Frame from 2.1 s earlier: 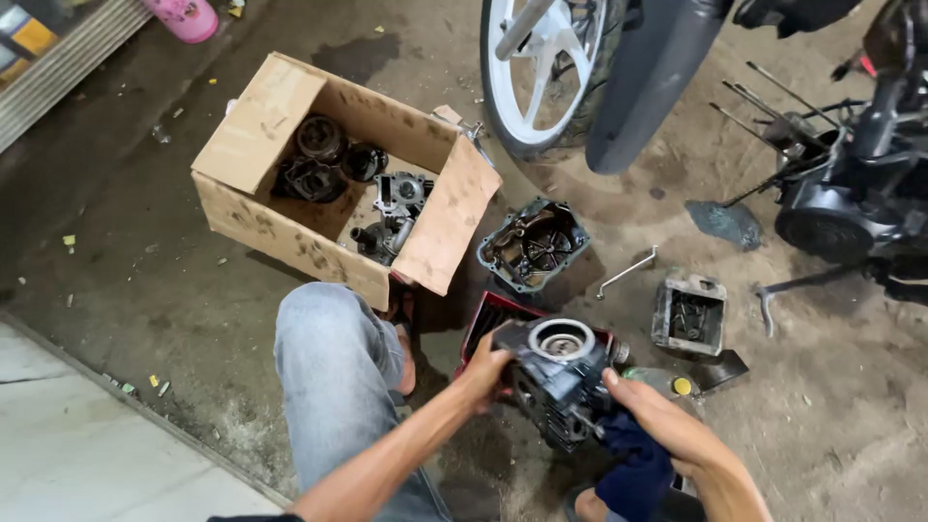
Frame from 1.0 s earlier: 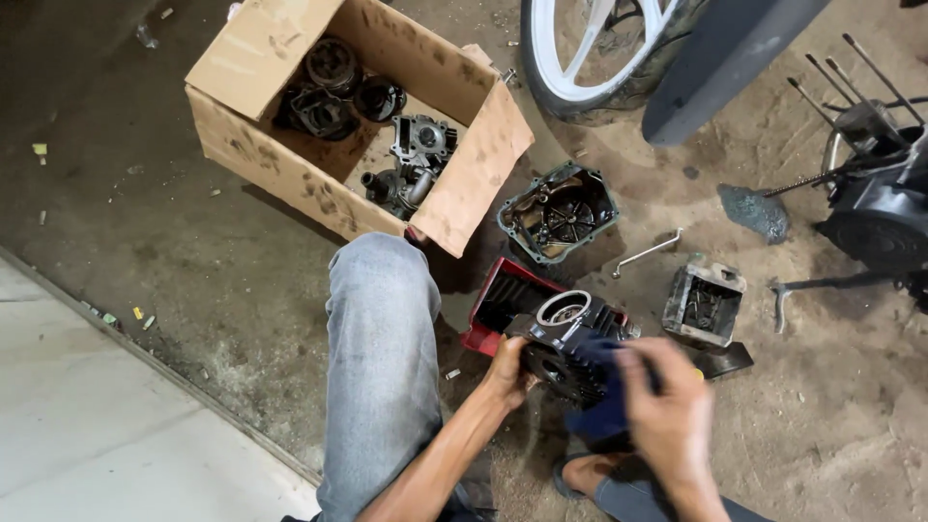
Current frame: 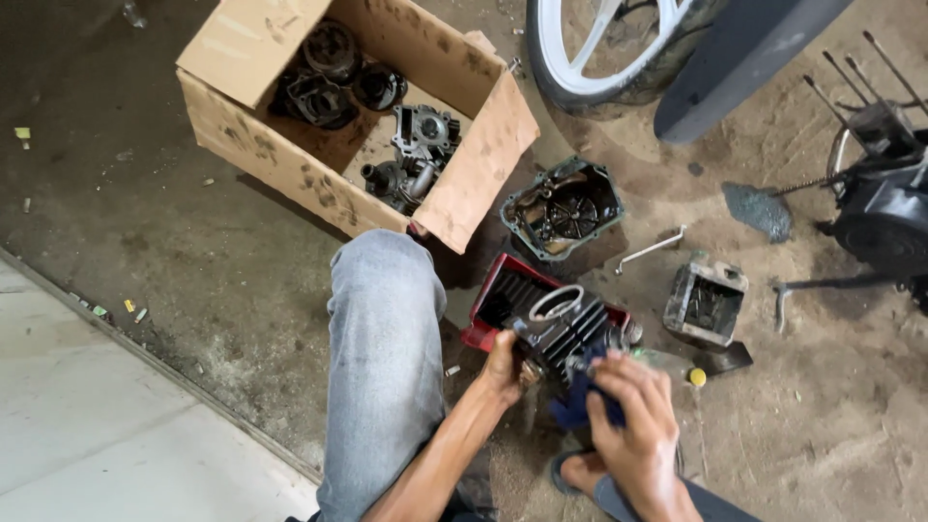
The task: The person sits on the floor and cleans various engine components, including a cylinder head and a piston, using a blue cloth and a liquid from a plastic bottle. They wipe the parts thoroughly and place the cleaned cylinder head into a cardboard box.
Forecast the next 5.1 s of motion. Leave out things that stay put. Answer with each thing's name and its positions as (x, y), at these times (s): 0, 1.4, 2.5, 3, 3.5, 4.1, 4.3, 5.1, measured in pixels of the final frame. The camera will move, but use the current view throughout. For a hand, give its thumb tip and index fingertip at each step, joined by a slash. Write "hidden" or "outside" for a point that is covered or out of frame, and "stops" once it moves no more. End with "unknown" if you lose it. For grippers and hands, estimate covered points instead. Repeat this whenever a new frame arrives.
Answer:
black finned cylinder head: (570, 341) (569, 353) (571, 351) (571, 345) (566, 345) (566, 361) stops
dark blue cloth: (586, 391) (610, 429) (593, 395) (591, 392) (575, 412) (627, 372) (640, 382) (623, 383)
left hand: (521, 330)/(545, 324) (521, 331)/(533, 341) (530, 336)/(554, 335) (529, 333)/(556, 330) (526, 328)/(543, 333) (528, 333)/(534, 342) (523, 334)/(533, 345) (525, 338)/(536, 352)
right hand: (589, 397)/(598, 381) (623, 415)/(647, 390) (538, 426)/(568, 373) (570, 446)/(564, 385) (553, 466)/(546, 425) (622, 362)/(628, 360) (671, 367)/(668, 350) (606, 373)/(629, 378)

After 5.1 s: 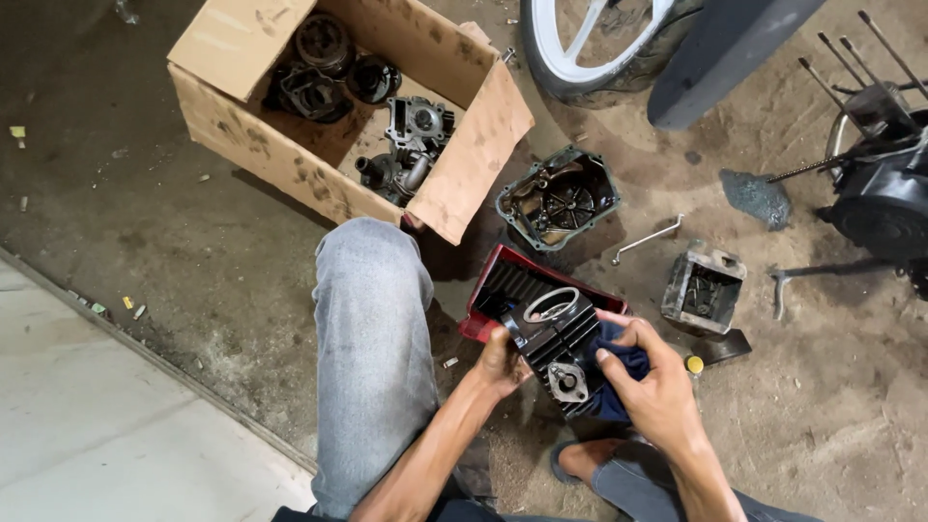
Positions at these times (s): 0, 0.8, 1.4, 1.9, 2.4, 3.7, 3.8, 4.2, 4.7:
black finned cylinder head: (563, 351) (564, 346) (560, 329) (557, 320) (551, 330) (562, 323) stops
dark blue cloth: (621, 370) (630, 368) (623, 338) (617, 374) (628, 361) (581, 418) (593, 402) (599, 400) (586, 399)
left hand: (521, 326)/(533, 340) (518, 321)/(533, 329) (522, 316)/(536, 314) (516, 307)/(537, 306) (511, 320)/(536, 319) (515, 314)/(550, 316) (516, 315)/(543, 309) (519, 320)/(542, 315) (515, 324)/(545, 318)
right hand: (603, 360)/(626, 365) (616, 346)/(638, 356) (606, 351)/(618, 311) (594, 373)/(599, 353) (608, 396)/(595, 369) (585, 425)/(570, 393) (586, 413)/(581, 390) (583, 407)/(591, 395) (562, 408)/(562, 391)

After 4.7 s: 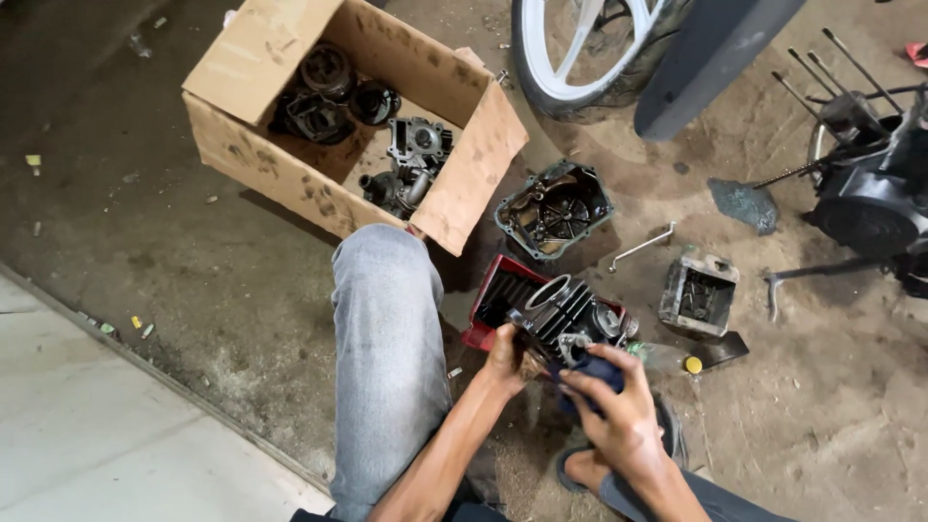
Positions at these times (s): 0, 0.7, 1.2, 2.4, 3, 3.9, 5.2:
black finned cylinder head: (570, 328) (585, 361) (594, 379) (568, 343) (568, 337) (607, 349) (631, 349)
dark blue cloth: (590, 383) (660, 343) (639, 340) (635, 375) (613, 346) (664, 375) (679, 340)
left hand: (521, 325)/(550, 319) (541, 330)/(553, 342) (551, 341)/(562, 346) (522, 330)/(541, 333) (529, 325)/(557, 316) (547, 327)/(578, 327) (591, 299)/(612, 328)
right hand: (568, 393)/(567, 375) (627, 311)/(653, 294) (611, 332)/(614, 316) (636, 378)/(634, 354) (596, 331)/(625, 315) (661, 339)/(654, 329) (661, 345)/(669, 314)

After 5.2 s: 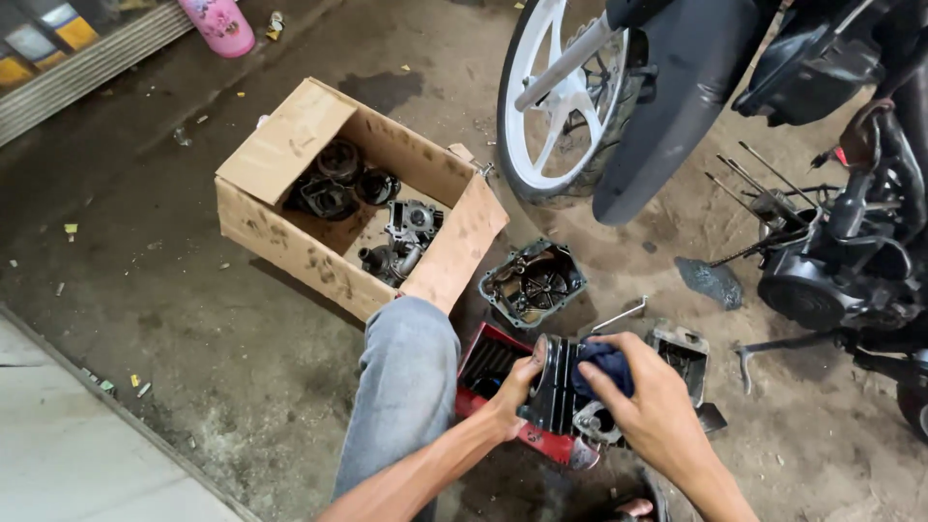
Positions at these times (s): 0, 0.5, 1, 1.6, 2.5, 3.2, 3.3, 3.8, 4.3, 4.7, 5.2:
black finned cylinder head: (580, 389) (570, 373) (560, 370) (553, 362) (555, 365) (561, 371) (559, 367) (558, 371) (563, 370) (559, 380) (570, 391)
dark blue cloth: (605, 370) (595, 390) (573, 392) (562, 389) (601, 403) (565, 404) (564, 398) (571, 406) (648, 397) (550, 386) (595, 380)
left hand: (542, 344)/(564, 370) (526, 330)/(553, 360) (514, 337)/(542, 365) (502, 327)/(544, 340) (502, 329)/(526, 359) (514, 334)/(532, 369) (510, 332)/(533, 365) (513, 333)/(532, 362) (514, 335)/(529, 368) (528, 347)/(542, 376) (528, 348)/(538, 372)
right hand: (590, 374)/(597, 349) (573, 417)/(570, 361) (560, 405)/(556, 383) (586, 412)/(561, 372) (594, 416)/(591, 395) (566, 421)/(564, 372) (580, 409)/(567, 374) (575, 418)/(569, 386) (686, 377)/(685, 346) (555, 395)/(533, 369) (568, 375)/(564, 357)

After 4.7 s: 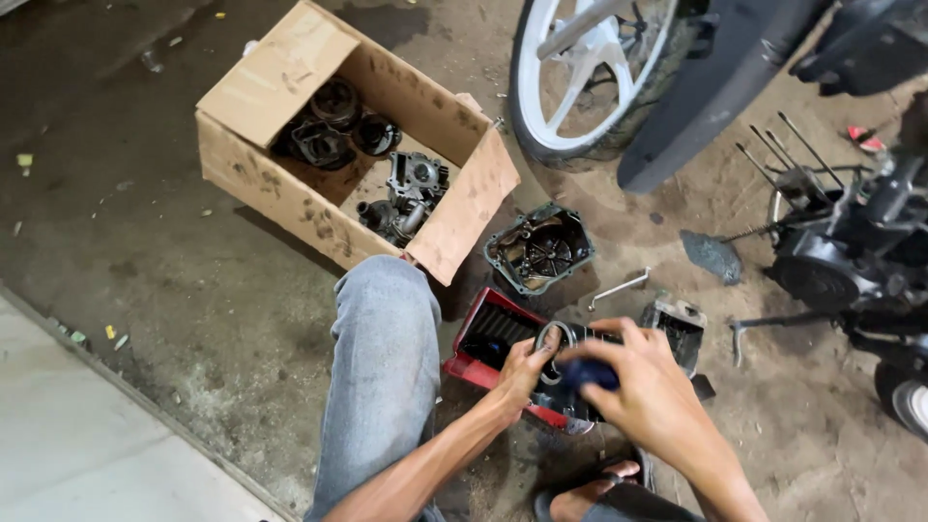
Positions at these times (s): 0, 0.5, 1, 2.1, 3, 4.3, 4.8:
black finned cylinder head: (583, 370) (588, 378) (589, 378) (584, 384) (566, 377) (606, 415) (603, 416)
dark blue cloth: (584, 380) (630, 376) (632, 359) (645, 405) (665, 377) (675, 376) (666, 396)
left hand: (553, 334)/(562, 363) (547, 332)/(553, 357) (547, 332)/(554, 360) (536, 334)/(546, 361) (524, 344)/(540, 345) (577, 406)/(573, 335) (579, 412)/(570, 332)
right hand: (590, 390)/(567, 361) (602, 369)/(598, 350) (619, 336)/(605, 321) (625, 391)/(633, 378) (677, 333)/(668, 335) (698, 360)/(688, 350) (667, 380)/(660, 357)

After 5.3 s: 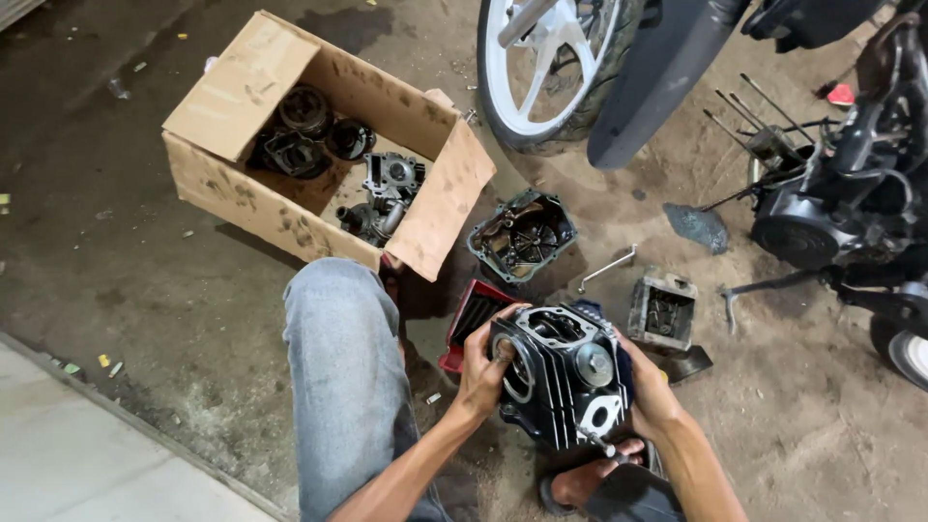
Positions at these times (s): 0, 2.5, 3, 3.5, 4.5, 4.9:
black finned cylinder head: (563, 376) (328, 208) (322, 176) (292, 180) stops
dark blue cloth: (612, 348) hidden (680, 370) (612, 446) (626, 410) (628, 426)
clear plastic bottle with yellow cap: hidden (619, 356) (619, 356) (619, 356) (646, 358) (607, 362)
small metal engine part: hidden hidden hidden hidden (485, 237) (525, 280)
left hand: (511, 346)/(529, 309) (314, 183)/(287, 197) (331, 165)/(311, 162) (490, 238)/(490, 232) (498, 247)/(495, 247) (528, 277)/(533, 265)

